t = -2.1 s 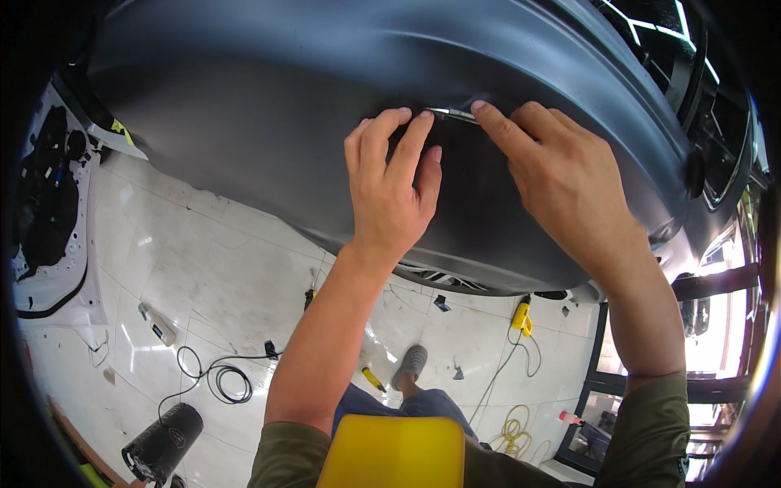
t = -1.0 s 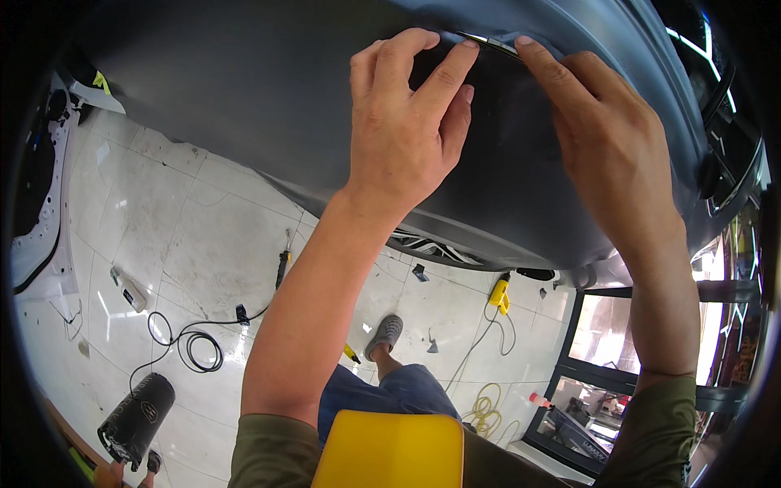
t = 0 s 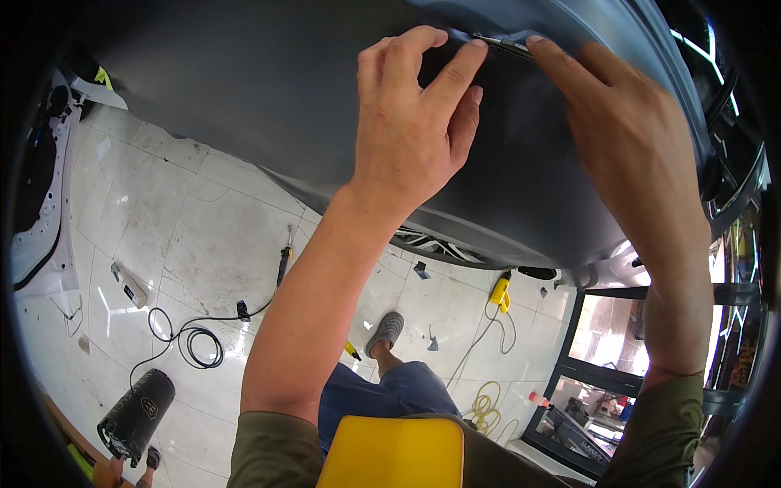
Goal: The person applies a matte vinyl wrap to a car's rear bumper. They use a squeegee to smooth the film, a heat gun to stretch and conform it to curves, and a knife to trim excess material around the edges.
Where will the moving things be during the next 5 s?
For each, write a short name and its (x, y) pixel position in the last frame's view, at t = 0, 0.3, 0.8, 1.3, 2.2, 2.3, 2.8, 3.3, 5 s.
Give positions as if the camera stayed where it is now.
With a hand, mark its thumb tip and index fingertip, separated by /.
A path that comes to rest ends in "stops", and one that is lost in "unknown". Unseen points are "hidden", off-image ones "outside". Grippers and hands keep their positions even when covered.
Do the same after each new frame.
metal snap-off utility knife: (519, 49) (562, 61) (526, 137) (504, 133) (459, 128) (459, 110) (486, 123) (480, 95) (448, 91)
left hand: (465, 84)/(483, 48) (452, 54)/(473, 29) (451, 57)/(463, 45) (460, 69)/(475, 54) (460, 54)/(474, 43) (465, 64)/(478, 53) (466, 49)/(467, 43) (470, 46)/(472, 43) (474, 49)/(480, 46)
right hand: (580, 96)/(534, 35) (595, 101)/(575, 53) (532, 168)/(536, 134) (491, 156)/(506, 136) (439, 140)/(478, 127) (441, 120)/(480, 112) (461, 131)/(488, 122) (457, 136)/(487, 114) (418, 107)/(443, 106)

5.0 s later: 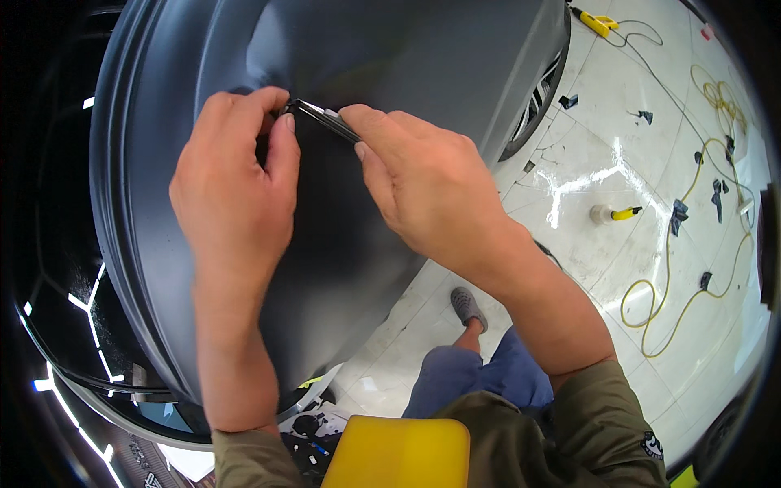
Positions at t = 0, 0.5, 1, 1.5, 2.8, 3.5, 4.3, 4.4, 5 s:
metal snap-off utility knife: (342, 127) (325, 141) (303, 182) (269, 210) (344, 185) (494, 203) (562, 271) (556, 274) (584, 270)
left hand: (285, 118)/(280, 111) (285, 83)/(273, 77) (296, 79)/(279, 77) (288, 91)/(271, 88) (261, 110)/(260, 108) (378, 286)/(393, 258) (351, 190)/(325, 111) (369, 173)/(345, 94) (446, 94)/(399, 12)
right hand: (364, 156)/(360, 131) (329, 163)/(345, 152) (304, 169)/(317, 155) (276, 187)/(293, 175) (340, 183)/(345, 156) (502, 193)/(500, 176) (562, 272)/(561, 260) (560, 277)/(559, 264) (583, 280)/(588, 258)

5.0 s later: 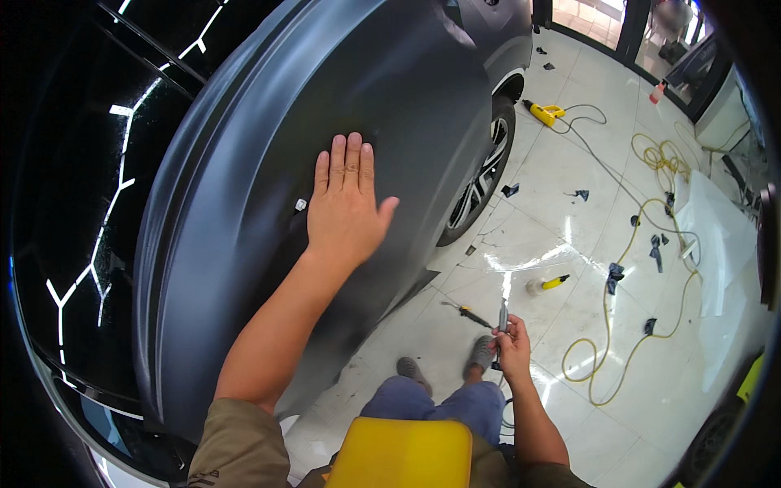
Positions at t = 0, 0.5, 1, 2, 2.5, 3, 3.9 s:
metal snap-off utility knife: (502, 327) (519, 287) (557, 181) (406, 75) (394, 92) (405, 107) (385, 101)
left hand: (389, 203)/(368, 150) (427, 174)/(401, 123) (432, 148)/(393, 115) (404, 141)/(377, 120) (405, 139)/(379, 119) (412, 144)/(391, 124) (410, 138)/(388, 118)
right hand: (501, 334)/(504, 318) (520, 297)/(521, 274) (559, 192)/(550, 170) (428, 82)/(400, 71) (419, 79)/(388, 83) (427, 109)/(394, 100) (418, 85)/(386, 93)

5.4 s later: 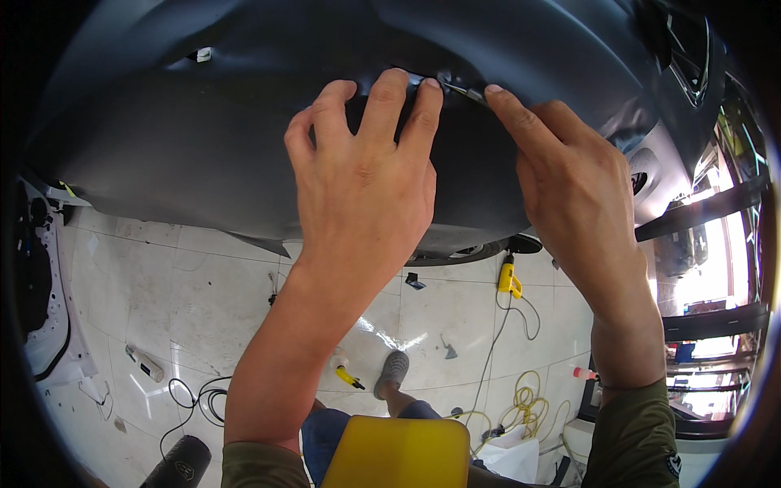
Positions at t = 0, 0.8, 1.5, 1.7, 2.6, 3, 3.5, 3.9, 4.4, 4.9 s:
metal snap-off utility knife: (481, 99) (524, 259) (303, 451) outside hidden hidden hidden hidden hidden hidden
black and yellow gas torch with hose: (273, 296) (273, 296) (273, 296) (273, 296) (283, 297) (285, 348) (465, 317) (441, 257) (416, 247) (424, 218)
left hand: (404, 148)/(429, 94) (400, 151)/(357, 76) (320, 461)/(322, 451) outside outside (226, 462)/(222, 455) (349, 117)/(321, 100) (379, 110)/(379, 84) (372, 114)/(381, 98) (350, 108)/(360, 82)
right hand: (538, 147)/(498, 93) (532, 288)/(520, 246) (371, 437)/(352, 418) (359, 392)/(356, 382) (277, 308)/(287, 298) (279, 364)/(284, 335) (487, 356)/(468, 296) (479, 280)/(447, 235) (451, 267)/(425, 223) (457, 233)/(423, 200)

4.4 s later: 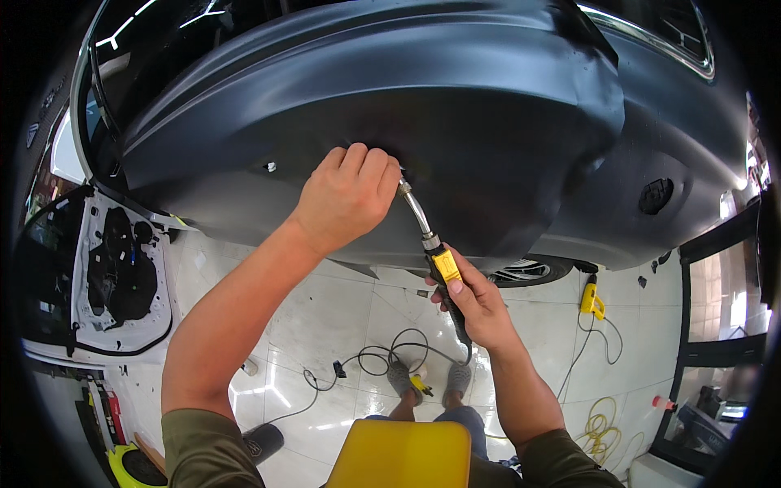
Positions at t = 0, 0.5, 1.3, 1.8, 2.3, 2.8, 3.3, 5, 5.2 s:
black and yellow gas torch with hose: (443, 265) (449, 242) (454, 233) (458, 231) (462, 231) (465, 228) (469, 225) (466, 401) (447, 407)
left hand: (382, 175)/(383, 165) (366, 174)/(365, 158) (350, 195)/(323, 160) unknown
right hand: (452, 279)/(444, 246) (460, 253)/(444, 228) (465, 241)/(448, 220) (468, 239)/(450, 219) (470, 237)/(451, 219) (472, 233)/(452, 217) (476, 228)/(455, 216) (458, 395)/(468, 394) (414, 396)/(416, 383)

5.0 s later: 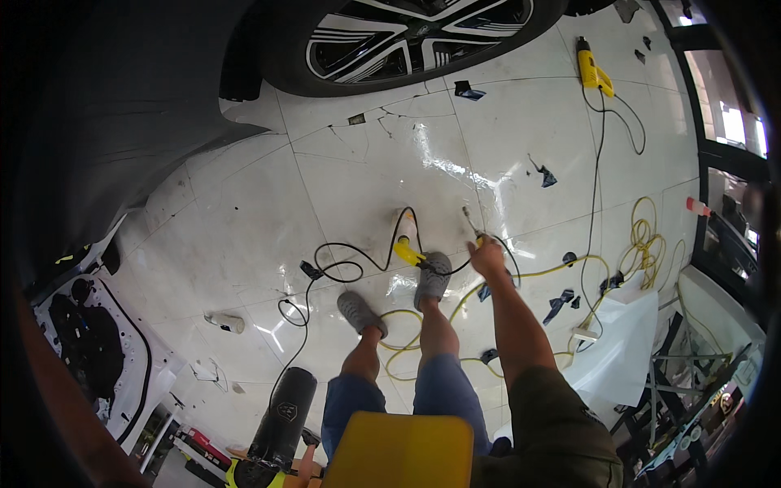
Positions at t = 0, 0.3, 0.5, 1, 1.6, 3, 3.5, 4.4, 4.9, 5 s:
black and yellow gas torch with hose: (482, 244) (456, 266) stops
spray bottle with yellow trigger head: (406, 238) (408, 239) (331, 339) outside hidden hidden hidden hidden hidden hidden
right hand: (469, 244)/(482, 237) (408, 272)/(403, 250) (361, 353)/(339, 331) outside unknown

